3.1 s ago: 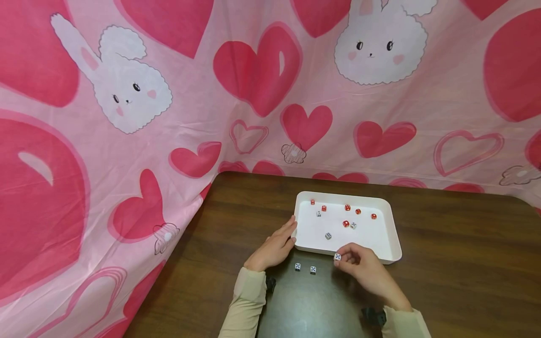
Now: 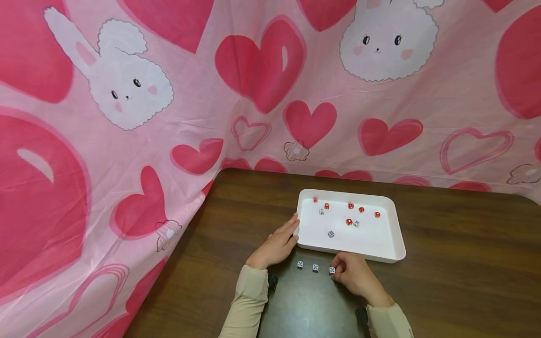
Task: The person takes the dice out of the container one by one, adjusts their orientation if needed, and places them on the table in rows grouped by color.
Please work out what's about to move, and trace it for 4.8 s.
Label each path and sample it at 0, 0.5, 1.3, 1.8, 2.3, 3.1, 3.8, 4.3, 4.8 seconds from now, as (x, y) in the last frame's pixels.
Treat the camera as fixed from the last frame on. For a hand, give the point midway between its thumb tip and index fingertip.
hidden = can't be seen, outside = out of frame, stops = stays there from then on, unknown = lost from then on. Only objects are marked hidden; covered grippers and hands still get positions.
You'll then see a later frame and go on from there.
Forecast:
right hand: (334, 277) (333, 278) (333, 273) (336, 259) (353, 233) (363, 220) (361, 223) (359, 227) (359, 228)

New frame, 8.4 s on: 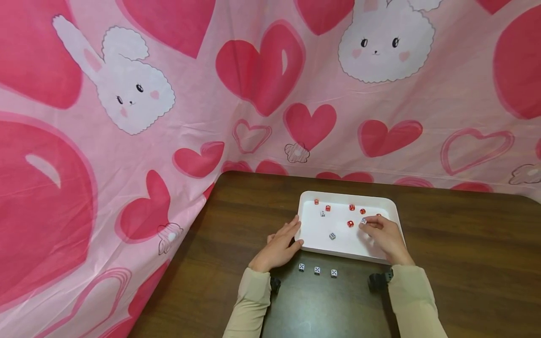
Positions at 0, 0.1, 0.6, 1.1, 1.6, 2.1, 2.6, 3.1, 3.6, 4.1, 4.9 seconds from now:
white die: (363, 221) (364, 221) (363, 222) (364, 223) (366, 227) (363, 233) (362, 245) (359, 256) (359, 265) (356, 271) (353, 273)
right hand: (364, 223) (364, 223) (364, 224) (364, 225) (366, 228) (363, 235) (362, 248) (360, 263) (359, 270) (356, 276) (355, 279)

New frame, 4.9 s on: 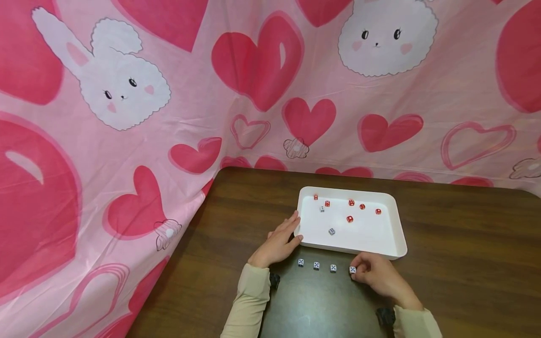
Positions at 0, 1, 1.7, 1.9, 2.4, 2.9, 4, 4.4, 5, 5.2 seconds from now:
right hand: (354, 277) (354, 278) (354, 278) (354, 278) (356, 275) (351, 262) (334, 233) (332, 235) stops

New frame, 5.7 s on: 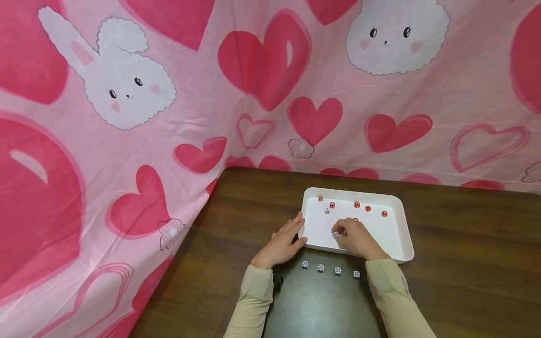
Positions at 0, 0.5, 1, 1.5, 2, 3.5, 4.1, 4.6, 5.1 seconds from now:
white die: (336, 234) (336, 233) (338, 231) (339, 229) (344, 227) (363, 233) (369, 241) (378, 251) (383, 263)
right hand: (335, 238) (335, 237) (337, 235) (340, 231) (344, 230) (363, 237) (369, 244) (378, 256) (383, 268)

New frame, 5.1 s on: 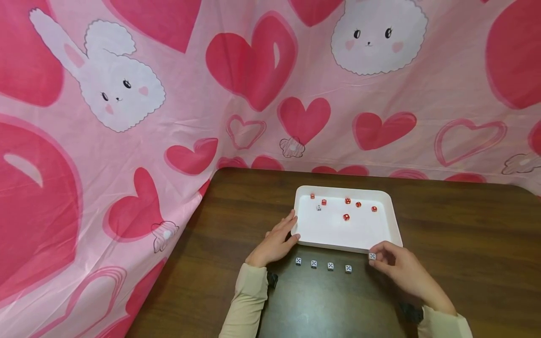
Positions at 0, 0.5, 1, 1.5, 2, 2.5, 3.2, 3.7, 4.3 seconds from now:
white die: (372, 256) (374, 266) (374, 270) (372, 272) (370, 273) stops
right hand: (373, 261) (376, 271) (374, 276) (374, 278) (372, 279) (370, 279) (369, 278) (367, 254) (348, 214)

